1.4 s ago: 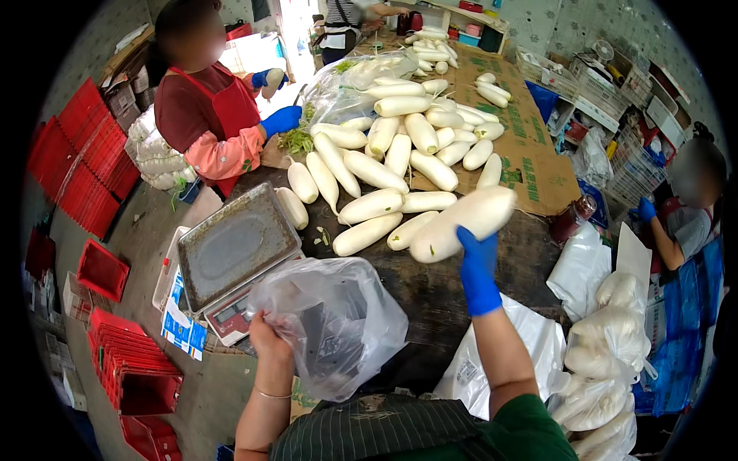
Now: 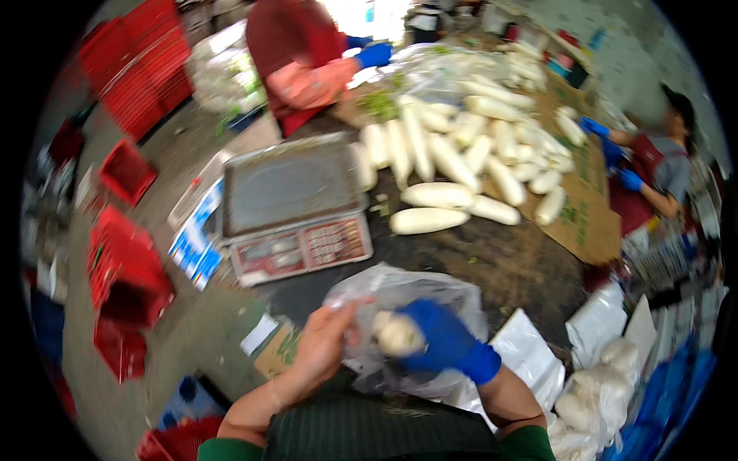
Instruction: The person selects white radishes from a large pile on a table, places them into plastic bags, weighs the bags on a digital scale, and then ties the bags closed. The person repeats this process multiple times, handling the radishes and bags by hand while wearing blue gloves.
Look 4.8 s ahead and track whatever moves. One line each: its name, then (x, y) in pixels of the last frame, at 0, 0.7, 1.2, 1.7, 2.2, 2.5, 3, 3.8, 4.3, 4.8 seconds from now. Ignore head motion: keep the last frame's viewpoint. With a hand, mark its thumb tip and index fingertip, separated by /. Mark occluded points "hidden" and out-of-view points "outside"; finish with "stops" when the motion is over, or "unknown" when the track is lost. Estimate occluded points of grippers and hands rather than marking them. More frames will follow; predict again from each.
smaller white radish: (398, 333) (422, 294) stops
clear plastic bag: (404, 323) (409, 338) hidden hidden hidden hidden (402, 334) stops
strip of printed labels: hidden (288, 306) (288, 306) (299, 300) (302, 304) (242, 347) (168, 334) (581, 426) (508, 275) (632, 172)
left hand: (353, 308)/(370, 302) (292, 395)/(293, 395) (280, 407)/(270, 397) (259, 389)/(242, 377) (260, 385)/(243, 373) (255, 383)/(249, 378) (235, 364)/(243, 358) (247, 405)/(280, 349) (634, 65)/(619, 51) (360, 82)/(362, 70)
right hand: (404, 355)/(400, 323) (347, 378)/(347, 368) (277, 372)/(278, 355) (321, 308)/(329, 293) (324, 307)/(330, 304) (262, 354)/(264, 352) (183, 350)/(188, 330) (673, 345)/(678, 325) (668, 187)/(644, 149) (694, 157)/(691, 149)

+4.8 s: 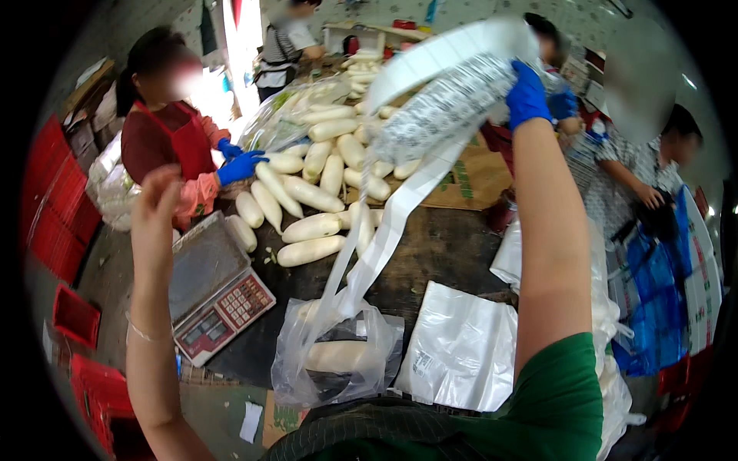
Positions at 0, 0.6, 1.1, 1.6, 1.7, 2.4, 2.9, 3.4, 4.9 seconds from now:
strip of printed labels: (444, 109) (477, 152) (471, 136) (444, 60) (444, 60) hidden hidden hidden hidden
dark red drink bottle: (502, 213) (502, 213) (502, 213) (502, 213) (504, 207) (123, 450) (190, 447) (195, 448) hidden
left hand: (176, 181)/(178, 170) (234, 378)/(233, 374) (276, 382)/(267, 374) (281, 390)/(272, 385) (283, 388)/(274, 384) (268, 423)/(266, 422) (222, 454)/(193, 439) (209, 454)/(184, 443) outside
right hand: (522, 53)/(517, 49) (519, 110)/(519, 105) (504, 97)/(498, 95) (508, 191)/(517, 185) (513, 194)/(521, 187) (384, 300)/(374, 255) outside/(176, 427) (174, 457)/(166, 432) unknown

